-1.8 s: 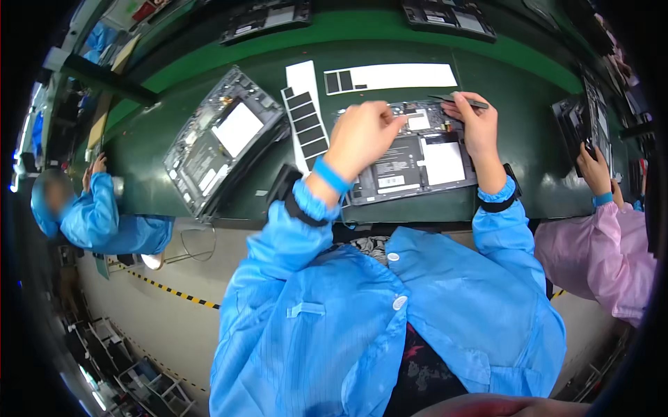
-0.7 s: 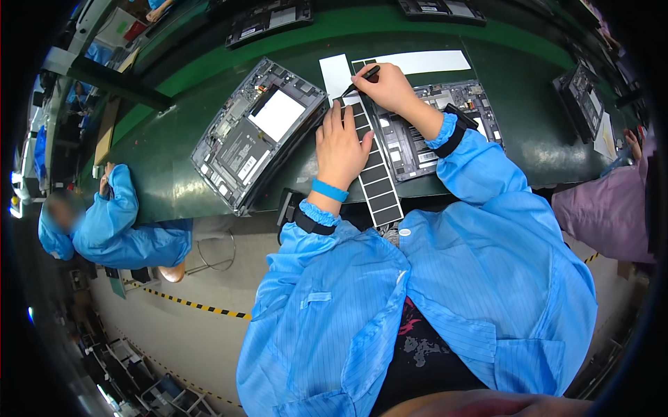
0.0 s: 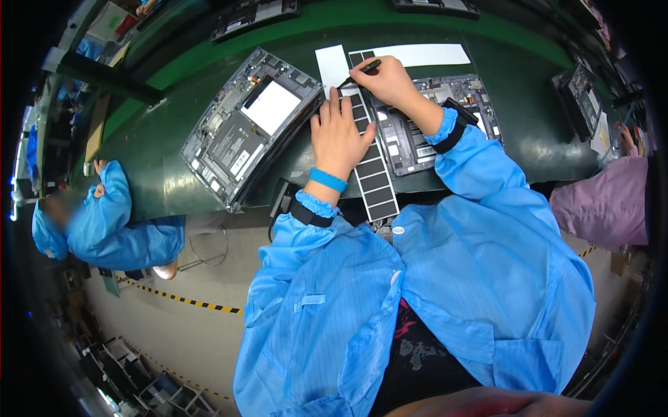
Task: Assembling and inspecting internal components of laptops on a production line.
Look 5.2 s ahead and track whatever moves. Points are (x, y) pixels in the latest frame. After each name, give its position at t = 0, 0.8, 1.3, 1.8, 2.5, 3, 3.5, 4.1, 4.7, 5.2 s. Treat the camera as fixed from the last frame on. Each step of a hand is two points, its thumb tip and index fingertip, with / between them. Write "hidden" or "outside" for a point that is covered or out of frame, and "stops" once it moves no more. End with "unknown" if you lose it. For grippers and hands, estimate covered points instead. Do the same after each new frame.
black tweezers: (360, 73) (450, 79) (442, 84) (416, 74) (375, 62) (349, 70) (488, 75) (492, 83) (489, 82) (504, 75)
white strip with many black pads: (367, 158) (355, 152) (355, 152) (355, 152) (365, 149) (366, 148) (357, 128) stops
left hand: (370, 124)/(344, 97) (377, 122)/(369, 104) (402, 141)/(395, 116) (427, 143)/(420, 114) (366, 115)/(349, 96) (366, 118)/(346, 96) (404, 114)/(398, 94) (474, 134)/(475, 121) (473, 131)/(475, 117) (472, 138)/(471, 104)
right hand: (352, 73)/(356, 73) (443, 75)/(435, 74) (437, 81)/(430, 80) unknown

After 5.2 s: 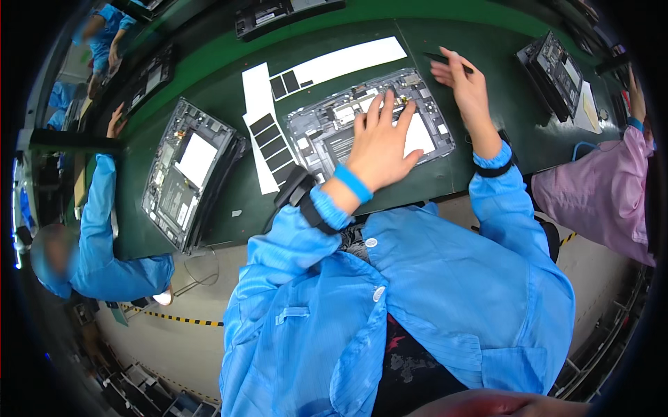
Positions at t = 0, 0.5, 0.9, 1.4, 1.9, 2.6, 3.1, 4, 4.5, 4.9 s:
black tweezers: (449, 63) (461, 105) (461, 105) hidden hidden hidden hidden (338, 52) (335, 56) (346, 47)
open laptop chassis: (371, 127) (378, 127) (380, 126) (388, 119) outside outside stops
open laptop chassis: (287, 13) (287, 13) (287, 13) (287, 13) (287, 13) (241, 18) (341, 22) (381, 123) stops
white strip with many black pads: (279, 158) (279, 158) (279, 158) (279, 158) (293, 165) (295, 162) (286, 162) (270, 137) stops
small black adhesive pad: (306, 83) (306, 83) (306, 83) (306, 83) (306, 83) (306, 83) hidden hidden (317, 71) (309, 65)
left hand: (414, 145)/(409, 106) (327, 173)/(323, 148) (349, 158)/(343, 135) (346, 159)/(345, 131) (311, 186)/(298, 157) (314, 189)/(301, 159) (292, 180)/(291, 159) (312, 83)/(301, 74) (322, 89)/(298, 71) (320, 88)/(298, 71)
right hand: (451, 54)/(439, 52) (447, 122)/(447, 101) (451, 122)/(455, 105) (475, 113)/(480, 97) outside outside (441, 4)/outside (332, 49)/(334, 55) (334, 58)/(337, 59) (347, 46)/(345, 45)

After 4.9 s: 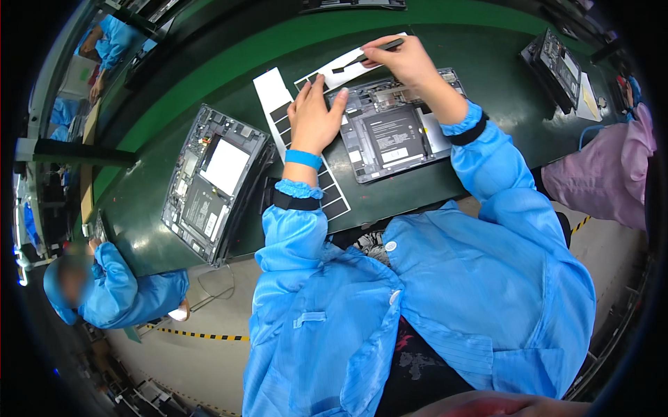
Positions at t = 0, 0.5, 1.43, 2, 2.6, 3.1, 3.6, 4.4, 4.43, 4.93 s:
black tweezers: (374, 52) (437, 68) (427, 70) (427, 69) (428, 70) (443, 63) (318, 87) stops
white strip with many black pads: (318, 167) (318, 167) (318, 167) (318, 167) (318, 167) (318, 167) (333, 171) stops
small black adhesive pad: (338, 70) (403, 76) (403, 78) (404, 76) hidden hidden hidden hidden hidden hidden
left hand: (344, 93)/(319, 77) (384, 82)/(376, 85) (391, 84)/(381, 90) (389, 83)/(380, 88) (394, 84)/(376, 92) (360, 131)/(348, 121) (328, 140)/(303, 125) (334, 139)/(298, 116) stops
right hand: (369, 51)/(366, 50) (436, 63)/(430, 63) (428, 67)/(424, 64) (425, 68)/(421, 67) (424, 69)/(421, 69) (441, 57)/(432, 54) (308, 91)/(314, 87) (310, 90)/(317, 86) (309, 90)/(317, 87) (309, 99)/(310, 92)

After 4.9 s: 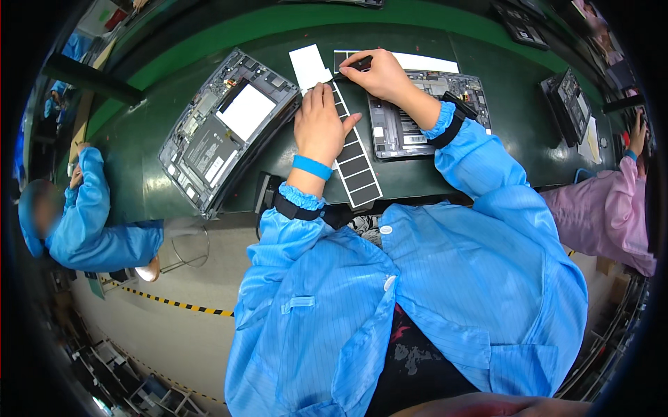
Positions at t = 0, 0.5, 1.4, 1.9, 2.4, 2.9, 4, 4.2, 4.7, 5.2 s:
black tweezers: (356, 66) (373, 53) (436, 74) (436, 73) (413, 63) (347, 68) (484, 81) (486, 86) (483, 86) (492, 80)
white strip with many black pads: (351, 146) (348, 148) (334, 135) (334, 135) (334, 135) (348, 151) (343, 127) stops
left hand: (355, 116)/(326, 85) (355, 116)/(321, 81) (402, 126)/(402, 102) (418, 126)/(412, 92) (389, 102)/(377, 72) (348, 110)/(321, 87) (463, 130)/(467, 101) (463, 137)/(469, 110) (462, 137)/(467, 114) (470, 134)/(467, 91)
right hand: (343, 71)/(343, 67) (355, 57)/(351, 53) (433, 70)/(426, 70) (433, 69)/(426, 68) (408, 56)/(404, 57) (338, 69)/(340, 66) (486, 76)/(477, 74) (483, 80)/(475, 80) (480, 80)/(474, 80) (491, 72)/(480, 69)

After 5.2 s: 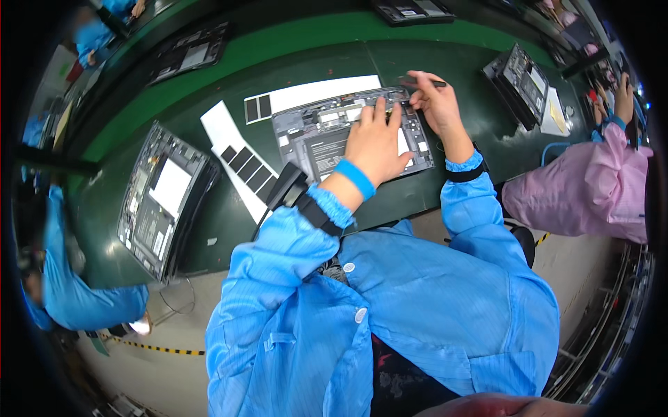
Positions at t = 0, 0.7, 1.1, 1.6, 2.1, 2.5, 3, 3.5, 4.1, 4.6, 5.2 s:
black tweezers: (425, 83) hidden hidden hidden hidden (446, 127) (296, 69) (296, 77) (297, 78) (296, 76) (305, 79)
open laptop chassis: (353, 141) (338, 105) (279, 21) (213, 45) stops
open laptop chassis: (161, 198) (161, 198) (161, 198) (160, 196) (354, 155) (349, 159) stops
white strip with many black pads: (260, 180) (260, 180) (260, 180) (260, 180) (260, 180) (261, 195) (261, 203) stops
white strip with few black pads: (311, 93) (311, 93) (311, 93) (311, 93) (311, 93) (311, 93) (311, 93) (315, 90) (318, 92) (311, 78) (319, 95)
left hand: (406, 150)/(395, 105) (303, 188)/(281, 145) (157, 263)/(141, 257) (157, 255)/(137, 257) (318, 209)/(282, 167) (292, 224)/(264, 184) (285, 116)/(267, 105) (296, 122)/(272, 104) (295, 120)/(275, 103) (293, 114)/(273, 99) (288, 118)/(274, 103)
right hand: (421, 75)/(410, 74) (430, 87)/(433, 66) (320, 6)/outside (192, 139)/(191, 118) (428, 146)/(431, 125) (430, 138)/(437, 123) (281, 72)/(286, 79) (288, 76)/(292, 77) (288, 79)/(291, 76) (289, 76)/(290, 75) (297, 74)/(300, 78)

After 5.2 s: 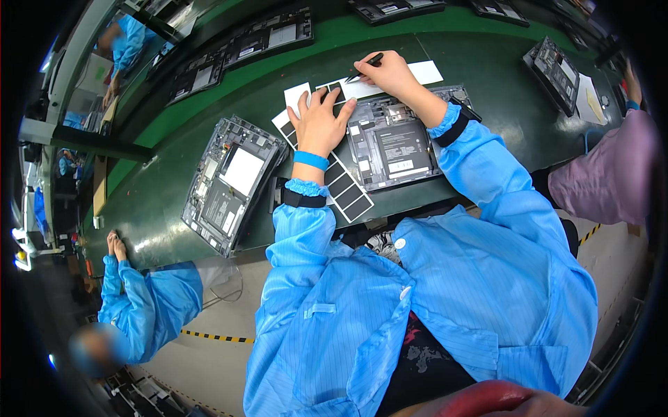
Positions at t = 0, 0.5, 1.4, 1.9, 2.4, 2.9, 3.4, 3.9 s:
black tweezers: (364, 67) (359, 64) (445, 87) (445, 87) (446, 90) (449, 81) (365, 86) (324, 100)
left hand: (352, 103)/(336, 90) (351, 103)/(340, 90) (403, 102)/(397, 108) (409, 100)/(401, 107) (411, 101)/(400, 109) (409, 102)/(394, 114) (341, 167)/(317, 145) (345, 146)/(306, 124)
right hand: (357, 63)/(359, 67) (351, 65)/(353, 67) (440, 82)/(434, 82) (439, 83)/(435, 83) (436, 87)/(433, 88) (446, 76)/(442, 77) (354, 88)/(352, 89) (317, 102)/(323, 97)

